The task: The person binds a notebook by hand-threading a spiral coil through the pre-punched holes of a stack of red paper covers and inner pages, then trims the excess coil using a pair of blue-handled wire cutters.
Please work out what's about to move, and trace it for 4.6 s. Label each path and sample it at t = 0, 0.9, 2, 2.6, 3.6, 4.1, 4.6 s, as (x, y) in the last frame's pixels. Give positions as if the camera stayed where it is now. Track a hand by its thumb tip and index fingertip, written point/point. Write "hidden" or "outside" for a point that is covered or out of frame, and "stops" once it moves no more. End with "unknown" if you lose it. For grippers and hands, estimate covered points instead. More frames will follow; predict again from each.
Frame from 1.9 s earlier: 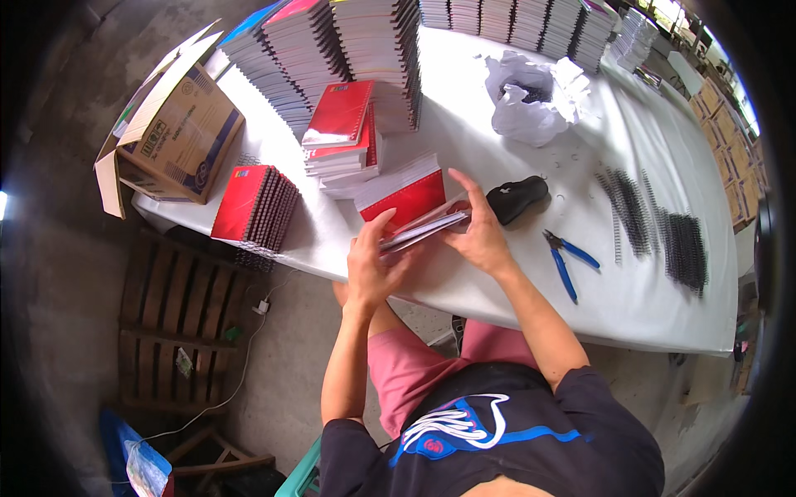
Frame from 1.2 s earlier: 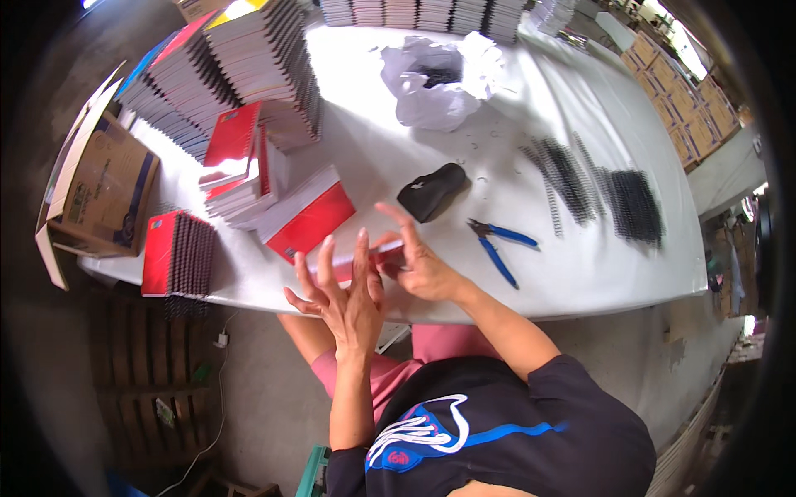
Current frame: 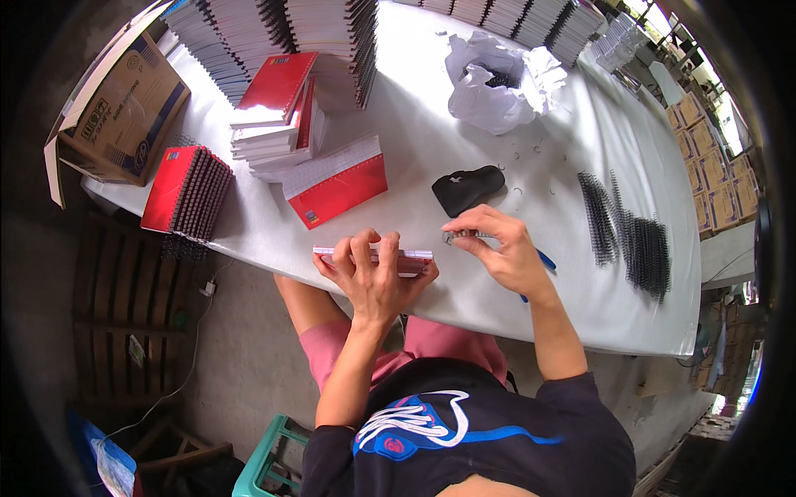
red-covered notebook: (373, 260) (379, 266) (396, 261) (410, 267) (388, 250) (416, 259) (419, 243)
black spiral coil: (465, 235) (462, 251) (486, 285) (504, 276) (470, 267) (441, 267) (425, 231)
black rubber pad: (468, 189) (468, 189) (456, 279) (462, 257) (419, 257) (427, 237) (452, 164)
left hand: (420, 257)/(395, 256) (429, 262)/(396, 259) (434, 275)/(394, 264) (441, 274)/(402, 261) (438, 267)/(369, 228) (441, 275)/(369, 227) (433, 246)/(373, 233)
right hand: (458, 243)/(449, 233) (448, 261)/(438, 253) (471, 274)/(453, 266) (464, 254)/(448, 248) (441, 243)/(420, 239) (424, 237)/(406, 232) (461, 208)/(465, 163)

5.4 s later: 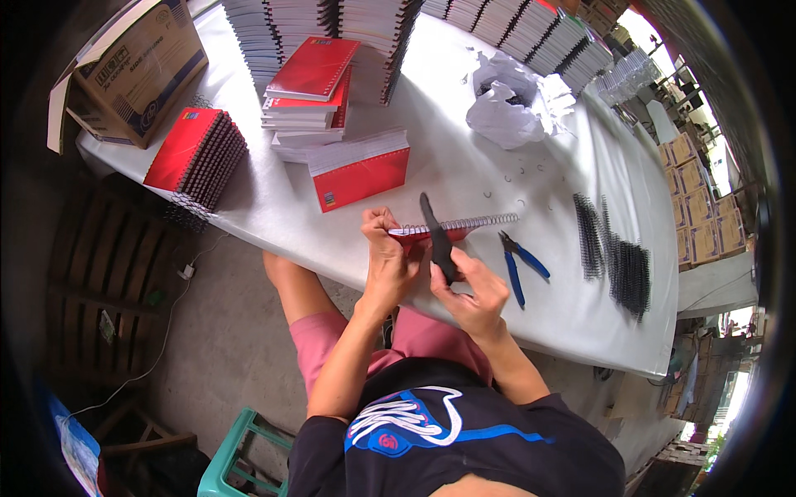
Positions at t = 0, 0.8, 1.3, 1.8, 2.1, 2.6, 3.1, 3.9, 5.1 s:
red-covered notebook: (429, 236) (444, 258) (445, 263) (423, 259) (425, 206) (426, 213) (415, 231) (417, 214) (178, 133)
black spiral coil: (458, 225) (471, 257) (465, 265) (442, 249) (443, 197) (446, 201) (430, 220) (426, 210) hidden
black rubber pad: (438, 239) (469, 220) (429, 239) (474, 195) stops
blue-handled wire cutters: (517, 261) (517, 261) (517, 261) (517, 261) (553, 265) (508, 262) (464, 270) (457, 277) (526, 264)
left hand: (420, 242)/(391, 227) (417, 244)/(405, 227) (405, 244)/(398, 230) (390, 239)/(388, 232) (406, 230)/(394, 219) (412, 234)/(398, 221) (416, 238)/(399, 233) (416, 248)/(404, 245) (126, 166)/(121, 162)
right hand: (437, 265)/(450, 244) (474, 229)/(463, 211) (447, 242)/(429, 230) (483, 258)/(511, 213) (497, 281)/(513, 255) (455, 284)/(455, 250) (443, 285)/(441, 248) (445, 292)/(440, 259) (190, 96)/(196, 78)

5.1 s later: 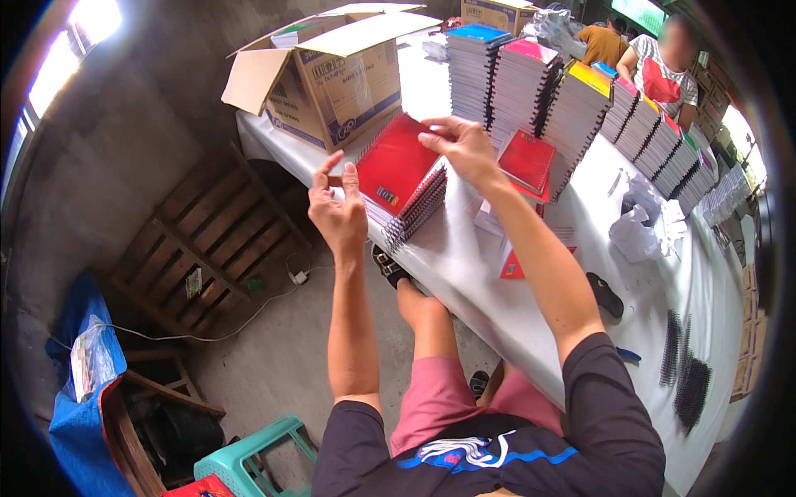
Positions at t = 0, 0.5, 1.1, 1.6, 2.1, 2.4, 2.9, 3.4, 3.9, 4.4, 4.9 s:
red-covered notebook: (396, 162) (408, 178) stops
red-covered notebook: (517, 265) (517, 265) (517, 265) (549, 265) (545, 266) (542, 268) (545, 313) (538, 319) (537, 321) (540, 323) (554, 327)
black spiral coil: hidden hidden hidden hidden hidden (704, 312) (630, 308) (602, 320) (595, 331) (588, 340) (598, 353)
left hand: (355, 167)/(346, 160) (346, 164)/(373, 162) (426, 217)/(412, 195) (525, 267)/(545, 248) (522, 277)/(545, 258) (521, 290)/(544, 266) (555, 316)/(551, 299) (568, 327)/(551, 313) (568, 328)/(557, 318) (562, 335)/(565, 300) (572, 345)/(561, 320)
right hand: (429, 139)/(431, 125) (435, 147)/(431, 149) (520, 269)/(523, 253) (661, 362)/(676, 349) (692, 349)/(698, 337) (693, 330)/(705, 304) (622, 311)/(620, 295) (593, 323)/(596, 309) (585, 338)/(584, 322) (587, 347)/(587, 310) (611, 310)/(605, 291)

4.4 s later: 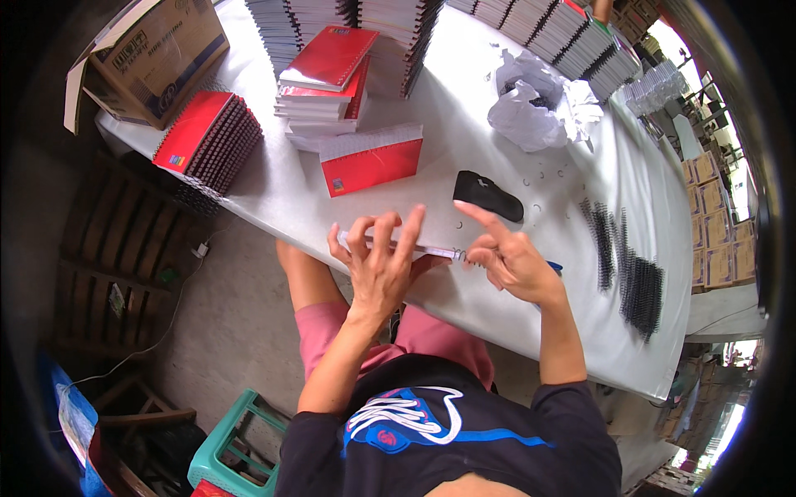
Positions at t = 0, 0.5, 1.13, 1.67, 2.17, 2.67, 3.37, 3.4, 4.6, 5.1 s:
red-covered notebook: (396, 247) (414, 249) (422, 254) (426, 247) (433, 240) (403, 226) (424, 217) (429, 206) (377, 196) (164, 167)
black spiral coil: (470, 257) (489, 272) (497, 269) (523, 291) (487, 256) (482, 264) (434, 204) (437, 197) (392, 176) (175, 131)
black rubber pad: (488, 196) (485, 195) (468, 247) (494, 266) (447, 220) (445, 247) (505, 179) stops
blue-handled wire cutters: (553, 268) (553, 268) (553, 268) (553, 268) (553, 268) (553, 268) (553, 268) (532, 280) (502, 256) (533, 264)
left hand: (437, 254)/(422, 213) (451, 265)/(423, 239) (450, 268)/(416, 253) (458, 261)/(419, 236) (450, 252)/(403, 208) (444, 255)/(390, 203) (408, 217)/(382, 206) (410, 218)/(383, 206) (342, 211)/(290, 190) (152, 204)/(138, 190)
right hand: (472, 267)/(459, 220) (504, 211)/(489, 189) (480, 250)/(466, 239) (475, 245)/(466, 237) (469, 229)/(450, 218) (456, 225)/(438, 211) (520, 280)/(534, 244) (517, 287)/(531, 252) (498, 269)/(505, 243) (238, 105)/(242, 66)

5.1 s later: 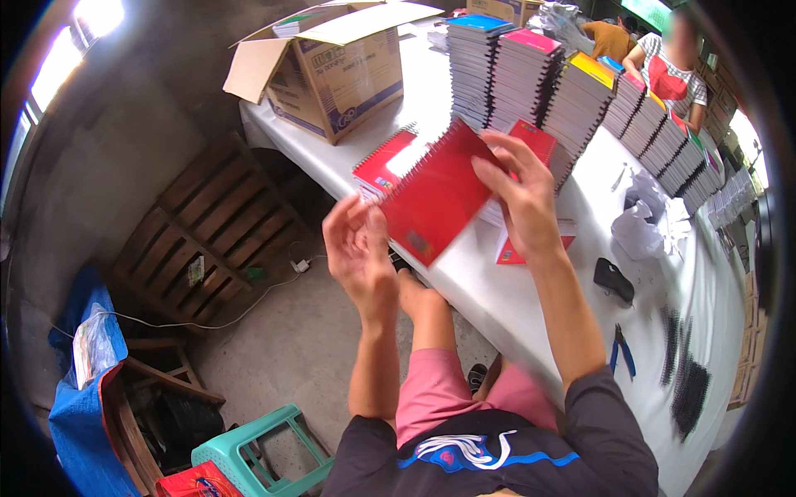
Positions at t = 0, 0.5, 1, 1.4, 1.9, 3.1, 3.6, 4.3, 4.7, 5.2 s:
red-covered notebook: (438, 193) (385, 163) (392, 162) (397, 174) stops
red-covered notebook: (522, 252) (522, 252) (522, 252) (522, 252) (522, 252) (522, 252) (532, 252) (523, 252) (529, 264) (535, 306)
black spiral coil: hidden hidden hidden hidden hidden hidden (687, 305) (651, 301) (629, 282) (603, 313)
left hand: (376, 212)/(357, 192) (328, 172)/(362, 153) (330, 162)/(366, 154) (346, 184)/(367, 173) (342, 200)/(371, 194) (523, 254)/(542, 230) (516, 268)/(540, 244) (514, 281)/(537, 252) (543, 275)/(542, 250) (573, 325)/(552, 303)
right hand: (480, 169)/(483, 138) (357, 166)/(330, 142) (450, 128)/(438, 135) (458, 147)/(439, 156) (462, 162)/(445, 166) (671, 335)/(678, 326) (685, 311)/(691, 295) (644, 302)/(649, 283) (632, 275)/(621, 250) (599, 317)/(599, 302)

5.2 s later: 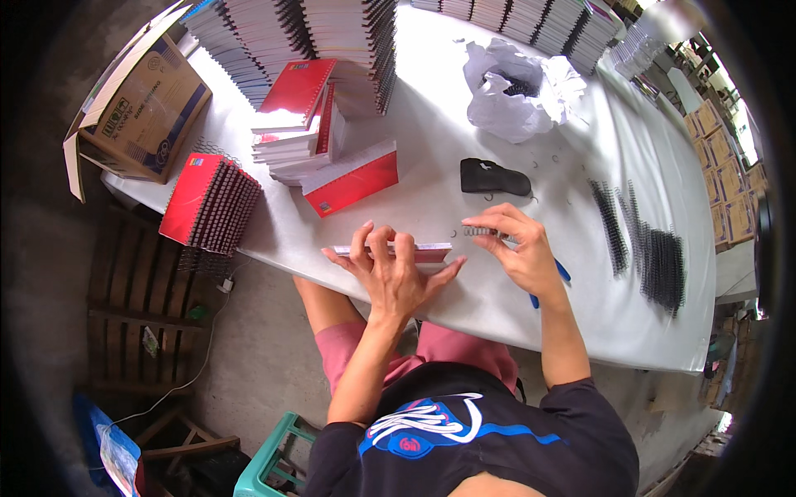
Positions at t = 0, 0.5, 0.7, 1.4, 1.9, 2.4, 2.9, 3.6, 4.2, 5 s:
red-covered notebook: (393, 253) (395, 253) (400, 254) (422, 264) (424, 268) (431, 265) (439, 254) (421, 239) (415, 242) (418, 246)
black spiral coil: (483, 231) (465, 246) (473, 260) (491, 264) (496, 283) (507, 288) (508, 264) (504, 237) (469, 238) (462, 247)
black rubber pad: (494, 178) (494, 178) (494, 178) (484, 176) (456, 259) (518, 255) (466, 196) (444, 199) stops
left hand: (454, 255)/(412, 241) (444, 249)/(410, 243) (452, 250)/(414, 239) (449, 273)/(413, 252) (453, 281)/(413, 262) (460, 277)/(416, 258) (454, 261)/(417, 242) (440, 246)/(419, 220) (438, 249)/(421, 227) (430, 253)/(412, 243)
right hand: (480, 238)/(471, 220) (465, 248)/(448, 239) (468, 260)/(447, 245) (503, 207)/(479, 196) (489, 268)/(469, 257) (493, 260)/(487, 251) (491, 224)/(489, 188) (446, 249)/(456, 237) (448, 249)/(452, 229) (448, 249)/(456, 245)

